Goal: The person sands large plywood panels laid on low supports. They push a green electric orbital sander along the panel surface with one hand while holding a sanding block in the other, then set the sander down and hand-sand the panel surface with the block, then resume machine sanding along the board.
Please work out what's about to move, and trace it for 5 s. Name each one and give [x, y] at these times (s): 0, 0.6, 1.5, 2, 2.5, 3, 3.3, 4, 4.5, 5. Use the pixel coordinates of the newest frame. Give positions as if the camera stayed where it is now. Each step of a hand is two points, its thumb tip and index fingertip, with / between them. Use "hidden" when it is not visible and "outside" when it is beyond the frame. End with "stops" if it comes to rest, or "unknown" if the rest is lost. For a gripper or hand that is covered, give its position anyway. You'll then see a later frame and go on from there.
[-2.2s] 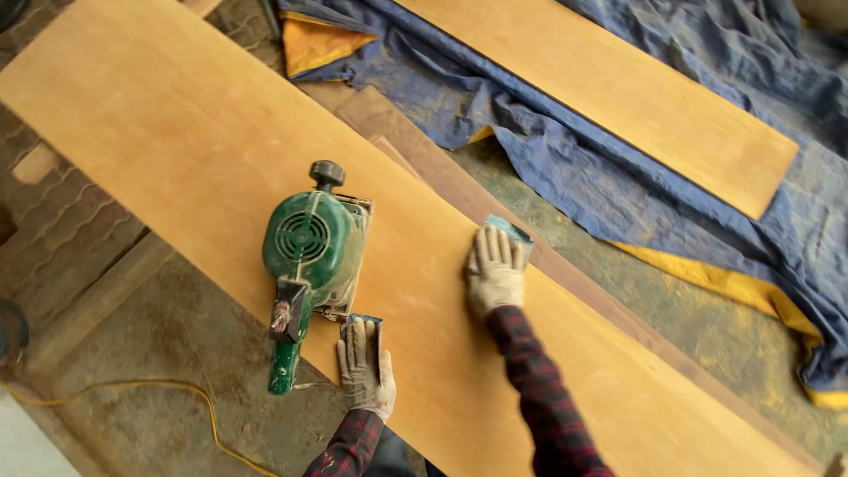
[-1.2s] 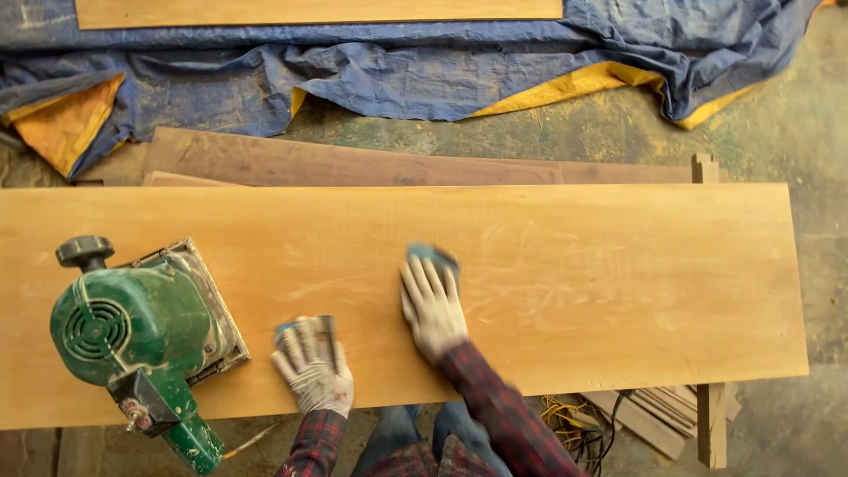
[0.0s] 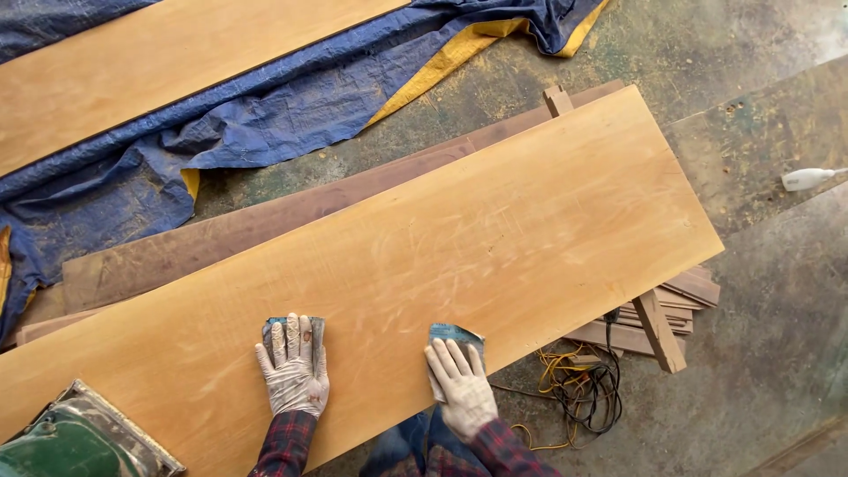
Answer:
worn gray-blue sandpaper pad: [295, 339] [288, 335] [286, 326] [278, 327] [426, 274] [439, 257] [438, 269] [428, 286] [429, 289] [434, 282]
blue sandpaper pad: [457, 344] [484, 300] [369, 345] [468, 348] [619, 278] [582, 277] [683, 225] [583, 233] [656, 174] [654, 164]
left hand: [321, 350]/[302, 318] [315, 349]/[297, 317] [315, 344]/[301, 312] [249, 341]/[265, 314] [445, 296]/[432, 265] [457, 279]/[446, 247] [457, 286]/[445, 254] [453, 294]/[429, 268] [454, 296]/[431, 271] [459, 291]/[436, 265]
right hand: [431, 372]/[427, 338] [478, 337]/[468, 299] [375, 386]/[367, 350] [485, 369]/[484, 326] [601, 308]/[604, 276] [592, 305]/[585, 272] [655, 265]/[643, 231] [571, 267]/[561, 237] [620, 216]/[610, 185] [628, 204]/[623, 173]

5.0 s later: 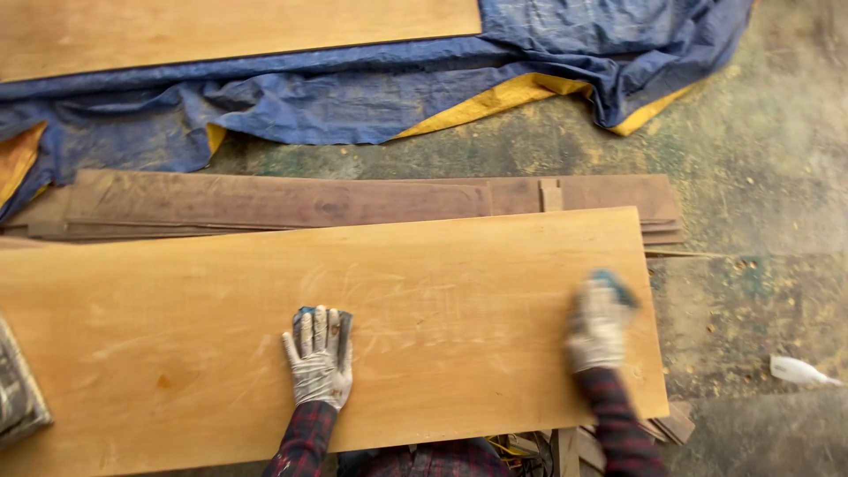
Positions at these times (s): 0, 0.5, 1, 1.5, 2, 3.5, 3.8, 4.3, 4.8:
worn gray-blue sandpaper pad: [323, 327] [229, 354] [204, 355] [158, 373] [141, 365] [256, 339] [267, 349] [273, 348] [308, 361]
blue sandpaper pad: [610, 291] [441, 336] [347, 325] [240, 349] [424, 293] [520, 274] [521, 269] [519, 274] [517, 276]
left hand: [347, 345]/[332, 311] [276, 354]/[249, 327] [226, 359]/[195, 338] [195, 366]/[160, 352] [172, 367]/[143, 344] [287, 362]/[258, 324] [285, 360]/[268, 324] [292, 361]/[271, 324] [321, 378]/[304, 333]
right hand: [568, 321]/[574, 287] [435, 378]/[411, 349] [370, 374]/[330, 348] [268, 396]/[231, 371] [415, 348]/[389, 310] [485, 291]/[498, 262] [485, 290]/[500, 259] [484, 293]/[500, 263] [483, 294]/[497, 268]

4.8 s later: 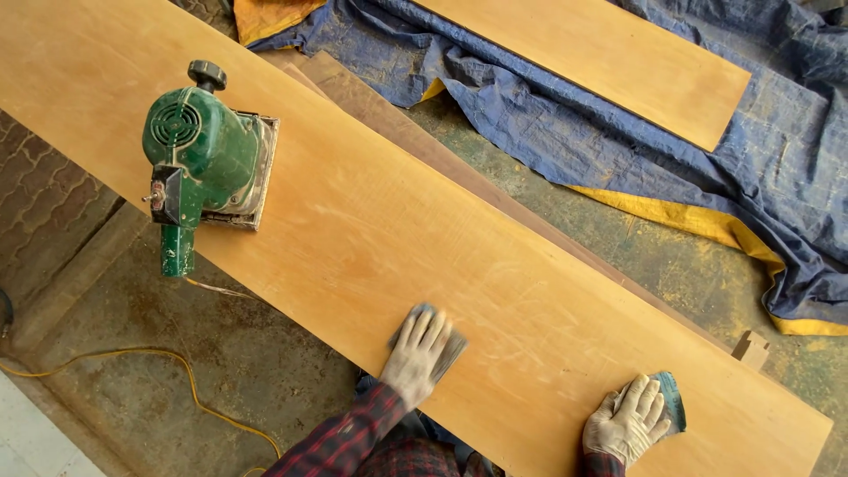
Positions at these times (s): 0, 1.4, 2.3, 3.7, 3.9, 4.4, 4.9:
green electric orbital sander: [203, 155] [203, 155] [203, 155] [203, 155] [203, 155] [239, 188] [356, 302]
worn gray-blue sandpaper pad: [433, 337] [526, 355] [357, 259] [282, 276] [173, 178] [287, 72] [431, 180]
blue sandpaper pad: [664, 401] [668, 402] [637, 315] [295, 260] [163, 156] [291, 54] [442, 165]
left hand: [431, 358]/[448, 313] [515, 373]/[521, 333] [381, 279]/[367, 242] [285, 288]/[301, 255] [156, 178]/[162, 147] [273, 65]/[300, 76] [421, 169]/[441, 167]
right hand: [615, 391]/[643, 378] [615, 389]/[651, 377] [583, 320]/[610, 298] [270, 339]/[273, 306] [248, 288]/[282, 252] [251, 254]/[282, 238] [353, 366]/[377, 349]

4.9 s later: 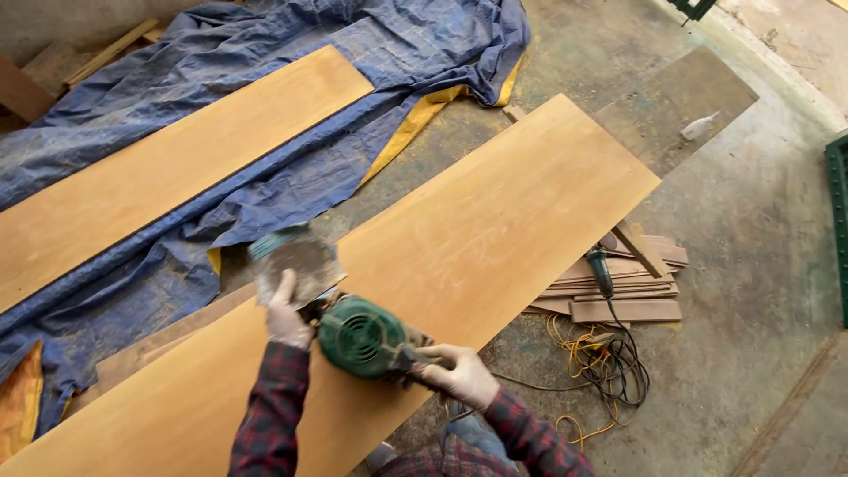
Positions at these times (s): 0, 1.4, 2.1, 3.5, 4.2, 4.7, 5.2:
green electric orbital sander: [370, 342] [514, 203] [471, 190] [487, 237] [445, 227] [460, 246] [477, 275]
worn gray-blue sandpaper pad: [299, 268] [493, 143] [443, 132] [462, 172] [419, 163] [430, 178] [446, 203]
blue sandpaper pad: [292, 254] [496, 130] [445, 121] [465, 159] [422, 151] [432, 165] [448, 189]
left hand: [287, 270]/[293, 257] [497, 143]/[491, 145] [445, 135]/[437, 135] [464, 178]/[451, 189] [421, 168]/[410, 174] [433, 183]/[421, 190] [446, 209]/[431, 217]
right hand: [421, 369]/[417, 355] [529, 269]/[541, 254] [492, 243]/[504, 234] [511, 296]/[525, 284] [471, 281]/[489, 268] [488, 302]/[503, 286] [506, 335]/[521, 316]

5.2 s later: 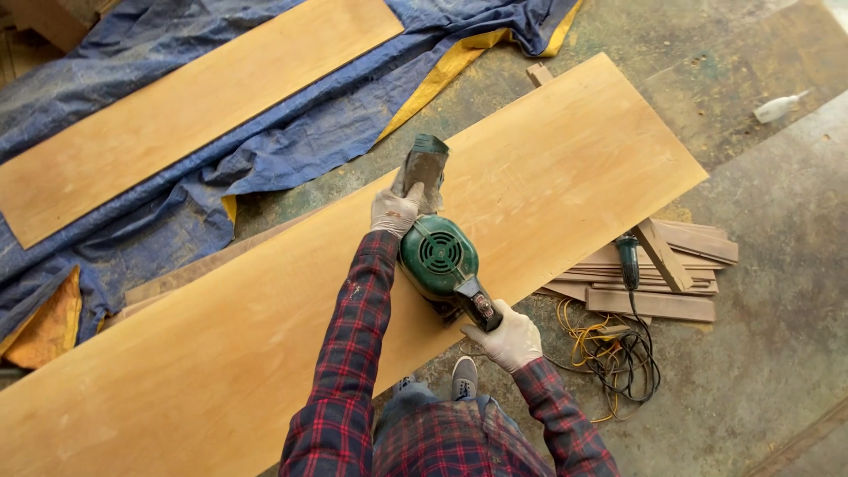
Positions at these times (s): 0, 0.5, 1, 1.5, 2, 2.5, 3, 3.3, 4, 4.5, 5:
green electric orbital sander: [441, 261] [434, 259] [414, 259] [401, 275] [376, 290] [346, 305] [310, 323] [295, 327] [281, 292] [264, 277] [261, 319]
worn gray-blue sandpaper pad: [424, 174] [425, 169] [404, 169] [390, 184] [362, 201] [327, 216] [290, 235] [274, 238] [270, 201] [245, 185] [232, 220]
blue sandpaper pad: [428, 158] [431, 154] [408, 154] [394, 169] [365, 185] [329, 200] [289, 218] [273, 222] [270, 184] [244, 168] [229, 202]
left hand: [421, 181]/[408, 187] [425, 181]/[413, 190] [404, 181]/[387, 199] [388, 198]/[380, 204] [360, 214]/[355, 219] [326, 230]/[322, 234] [288, 248]/[286, 254] [274, 251]/[271, 250] [263, 213]/[253, 218] [246, 200]/[249, 204] [257, 262]/[253, 258]
right hand: [462, 329]/[486, 309] [447, 330]/[474, 314] [427, 330]/[455, 312] [416, 348]/[443, 329] [395, 363]/[421, 344] [367, 381]/[389, 355] [335, 398]/[358, 367] [316, 404]/[339, 373] [287, 369]/[314, 346] [272, 354]/[301, 334] [272, 409]/[302, 377]

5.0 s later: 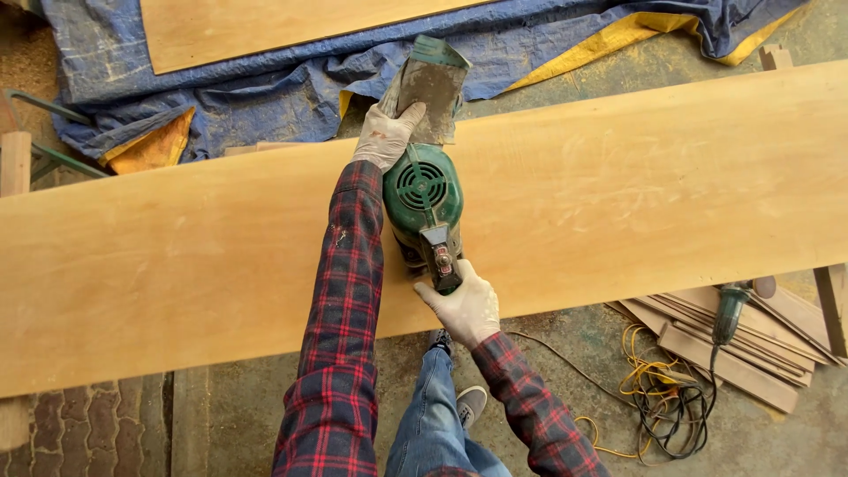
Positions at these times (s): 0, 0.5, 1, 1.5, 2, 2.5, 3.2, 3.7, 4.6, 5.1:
green electric orbital sander: [423, 199] [440, 237] [416, 179] [393, 145] [386, 177] [399, 248] [471, 212] [456, 151] [475, 212] [494, 253]
worn gray-blue sandpaper pad: [428, 90] [457, 132] [428, 75] [403, 41] [394, 72] [400, 144] [483, 108] [463, 46] [486, 105] [512, 150]
blue sandpaper pad: [435, 70] [465, 112] [436, 54] [411, 20] [400, 50] [405, 123] [491, 87] [470, 26] [495, 85] [524, 131]
left hand: [438, 141]/[420, 141] [404, 187]/[388, 180] [410, 75]/[390, 78] [400, 50]/[383, 53] [389, 84]/[383, 72] [399, 157]/[376, 137] [477, 121]/[464, 115] [459, 57]/[455, 46] [480, 116]/[473, 94] [506, 159]/[494, 162]
right hand: [418, 286]/[444, 269] [426, 321]/[451, 309] [404, 263]/[430, 254] [379, 226]/[407, 217] [372, 260]/[400, 251] [391, 333]/[419, 321] [458, 294]/[486, 286] [448, 232]/[475, 224] [469, 295]/[497, 294] [485, 336]/[509, 330]

